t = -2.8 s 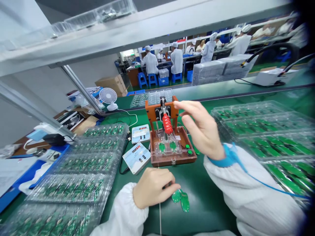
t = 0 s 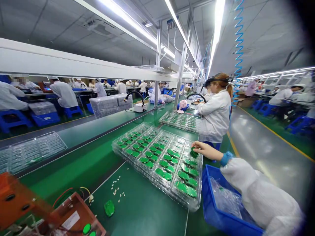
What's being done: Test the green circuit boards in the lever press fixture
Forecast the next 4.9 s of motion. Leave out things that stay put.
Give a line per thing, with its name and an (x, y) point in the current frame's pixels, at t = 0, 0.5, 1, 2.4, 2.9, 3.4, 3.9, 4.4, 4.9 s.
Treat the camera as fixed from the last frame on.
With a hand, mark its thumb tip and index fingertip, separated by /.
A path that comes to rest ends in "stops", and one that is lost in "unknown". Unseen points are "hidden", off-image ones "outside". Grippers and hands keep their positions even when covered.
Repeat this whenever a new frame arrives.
right hand: (191, 149)/(192, 148) (187, 151)/(188, 147) (159, 221)/(162, 222) outside (48, 188)/(42, 182) unknown

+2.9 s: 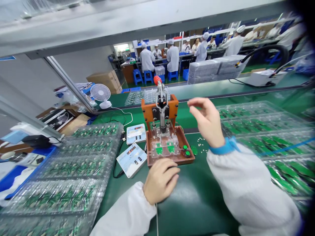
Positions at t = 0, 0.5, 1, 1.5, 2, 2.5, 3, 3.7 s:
red press lever handle: (157, 81) (160, 74) (163, 120) stops
left hand: (175, 174)/(179, 171) (181, 183)/(186, 179) (182, 183)/(187, 180) (178, 181)/(183, 179) (139, 160)/(139, 137) (141, 162)/(143, 137) (136, 164)/(136, 138) (136, 166)/(136, 139)
right hand: (191, 108)/(188, 104) (158, 69)/(148, 60) (168, 137)/(156, 129) (167, 144)/(162, 130) (170, 141)/(163, 132) stops

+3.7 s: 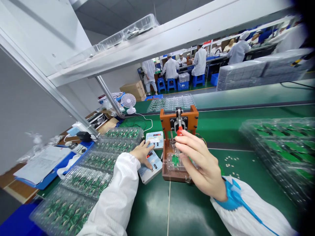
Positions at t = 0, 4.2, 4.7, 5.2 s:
red press lever handle: (180, 132) (188, 141) (181, 87) (178, 94)
right hand: (184, 154)/(175, 144) (184, 150)/(175, 142) (175, 75)/(166, 75) (207, 129)/(209, 123)

